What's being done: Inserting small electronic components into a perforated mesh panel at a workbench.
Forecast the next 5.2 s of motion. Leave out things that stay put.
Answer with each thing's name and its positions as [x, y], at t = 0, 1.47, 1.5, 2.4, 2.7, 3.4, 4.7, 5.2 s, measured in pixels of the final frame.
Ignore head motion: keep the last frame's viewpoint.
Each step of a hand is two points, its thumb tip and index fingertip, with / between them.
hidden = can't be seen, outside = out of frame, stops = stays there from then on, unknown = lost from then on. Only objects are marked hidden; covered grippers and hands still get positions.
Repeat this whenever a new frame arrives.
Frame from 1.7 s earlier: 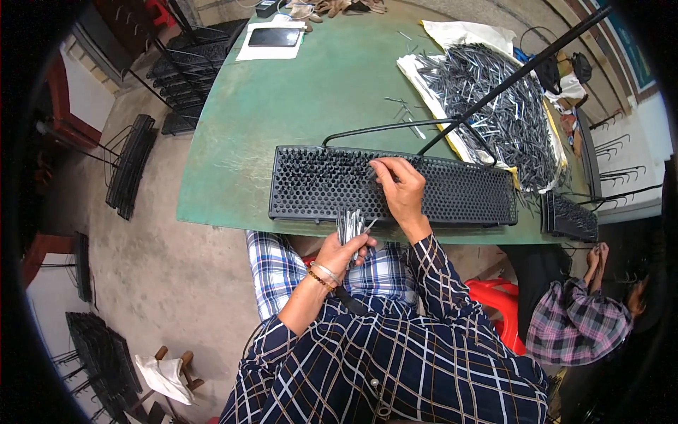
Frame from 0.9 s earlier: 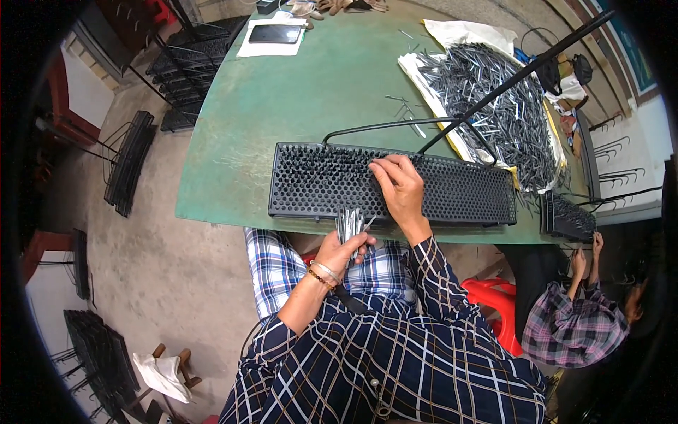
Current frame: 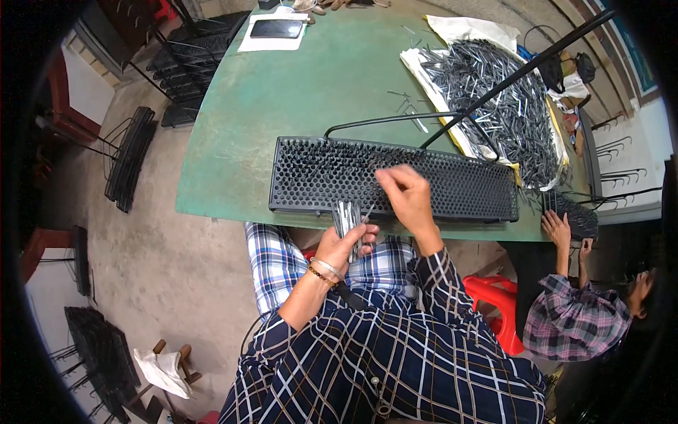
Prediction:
bundle of thin silver metal strips: [347, 218] [333, 215] [332, 215] [325, 219] [323, 218] [315, 217] [322, 219] [322, 217]
left hand: [362, 226]/[368, 224] [351, 223]/[356, 222] [350, 224]/[355, 222] [337, 223]/[343, 223] [340, 226]/[345, 225] [331, 219]/[336, 213] [334, 221]/[340, 217] [335, 222]/[341, 217]
right hand: [381, 176]/[383, 170] [351, 200]/[351, 200] [349, 202]/[348, 204] [324, 167]/[325, 158] [318, 174]/[317, 164] [330, 201]/[332, 199] [332, 168]/[333, 163] [328, 174]/[329, 169]

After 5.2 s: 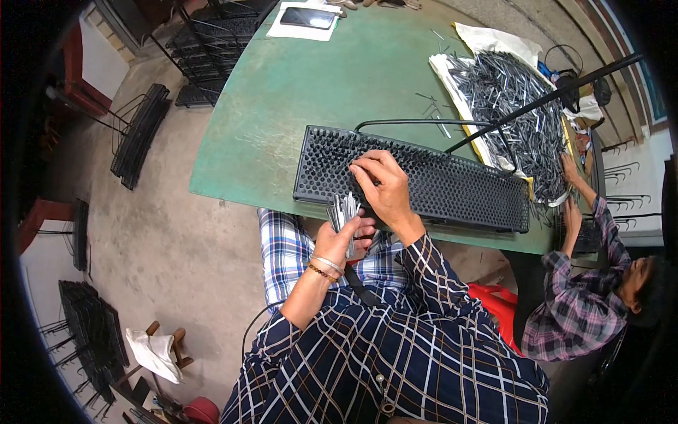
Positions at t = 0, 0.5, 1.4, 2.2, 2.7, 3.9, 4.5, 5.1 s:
bundle of thin silver metal strips: [344, 211] [345, 212] [352, 211] stops
left hand: [358, 217]/[362, 213] [359, 218]/[364, 213] [368, 217]/[373, 220] [365, 213]/[375, 219] [370, 220]/[376, 222] [370, 220]/[375, 217] stops
right hand: [357, 168]/[359, 163] [356, 171]/[358, 166] [369, 199]/[368, 200] [375, 198]/[373, 195] [384, 160]/[384, 153] [393, 161]/[393, 155] [387, 167]/[390, 158] [372, 197]/[371, 193]

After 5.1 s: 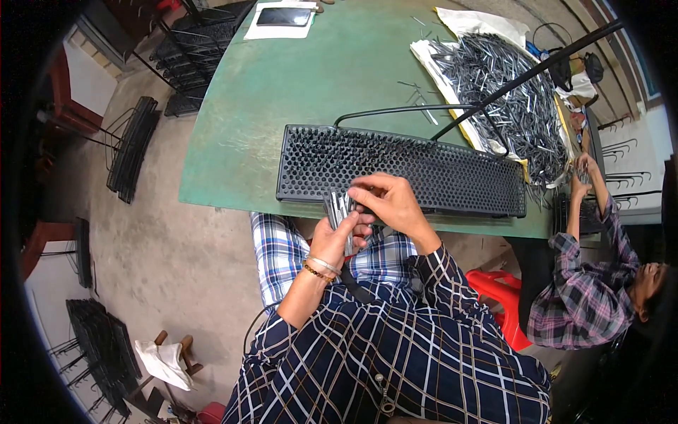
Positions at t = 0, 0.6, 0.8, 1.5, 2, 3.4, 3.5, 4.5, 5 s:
bundle of thin silver metal strips: [339, 209] [336, 211] [336, 210] [337, 208] [336, 209] [343, 211] [342, 211] [334, 207] [309, 215]
left hand: [355, 213]/[360, 210] [353, 215]/[357, 210] [352, 214]/[357, 209] [352, 214]/[355, 207] [351, 214]/[355, 209] [355, 214]/[361, 210] [353, 214]/[360, 210] [344, 211]/[354, 211] [320, 218]/[329, 220]
right hand: [356, 192]/[356, 188] [361, 158]/[361, 152] [357, 162]/[358, 155] [354, 171]/[357, 164] [353, 175]/[357, 165] [368, 165]/[367, 157] [368, 164]/[367, 156] [352, 192]/[349, 188] [330, 181]/[330, 182]

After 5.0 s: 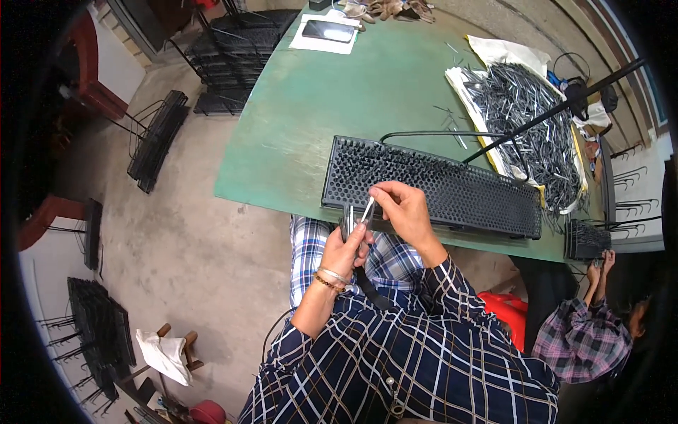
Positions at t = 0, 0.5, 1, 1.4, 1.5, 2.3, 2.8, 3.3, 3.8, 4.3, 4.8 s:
thin silver metal strip: [369, 207] [361, 175] hidden hidden hidden hidden hidden hidden hidden hidden hidden
right hand: [375, 191]/[374, 193] [371, 163]/[371, 159] [362, 168]/[362, 163] [358, 172]/[360, 167] [358, 173]/[360, 167] [363, 183]/[364, 178] [375, 191]/[371, 190] [377, 170]/[376, 163] [368, 182]/[369, 173] [369, 182]/[371, 175] [367, 201]/[368, 200]

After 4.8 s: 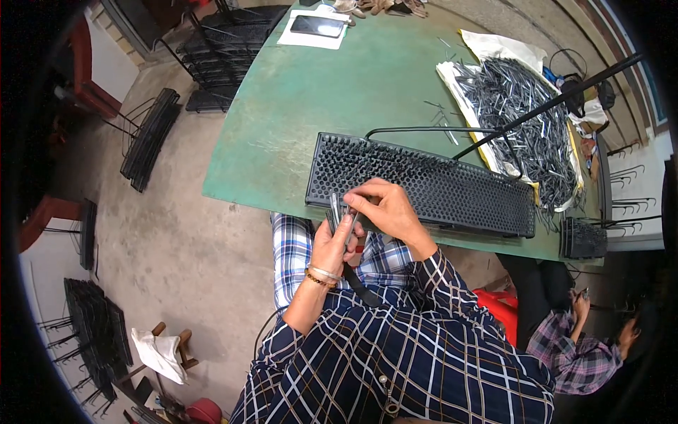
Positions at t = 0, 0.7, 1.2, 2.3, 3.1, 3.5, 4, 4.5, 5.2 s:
left hand: [346, 216]/[354, 215] [352, 219]/[359, 223] [349, 219]/[356, 223] [349, 219]/[356, 222] [346, 217]/[356, 220] [352, 221]/[361, 225] [351, 224]/[360, 230] [331, 220]/[343, 221] [330, 220]/[339, 225]
right hand: [353, 199]/[354, 198] [375, 162]/[375, 162] [373, 163]/[375, 159] [368, 172]/[370, 168] [367, 180]/[368, 171] [366, 182]/[367, 174] [354, 179]/[350, 176] [325, 164]/[326, 158] [316, 181]/[318, 171]

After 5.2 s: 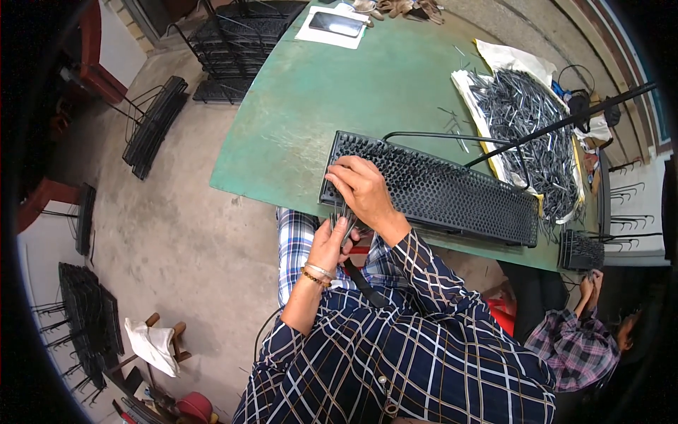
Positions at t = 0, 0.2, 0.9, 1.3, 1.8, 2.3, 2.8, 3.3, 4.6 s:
bundle of thin silver metal strips: [342, 220] [341, 223] [373, 220] [391, 224] [389, 238] [354, 225] [346, 220] stops
small pinch of silver metal strips: hidden hidden hidden hidden [414, 222] [381, 202] [363, 213] [360, 220] hidden
left hand: [343, 219]/[351, 224] [343, 220]/[349, 225] [375, 216]/[375, 221] [397, 224]/[393, 229] [389, 234]/[387, 239] [356, 225]/[365, 225] [354, 223]/[359, 222] [351, 224]/[350, 218] [351, 224]/[353, 228]
right hand: [332, 180]/[334, 170] [335, 182]/[336, 172] [385, 204]/[381, 204] [408, 212]/[405, 209] [426, 209]/[421, 202] [396, 187]/[391, 181] [369, 205]/[366, 200] [367, 210]/[364, 199] [350, 176]/[349, 165]

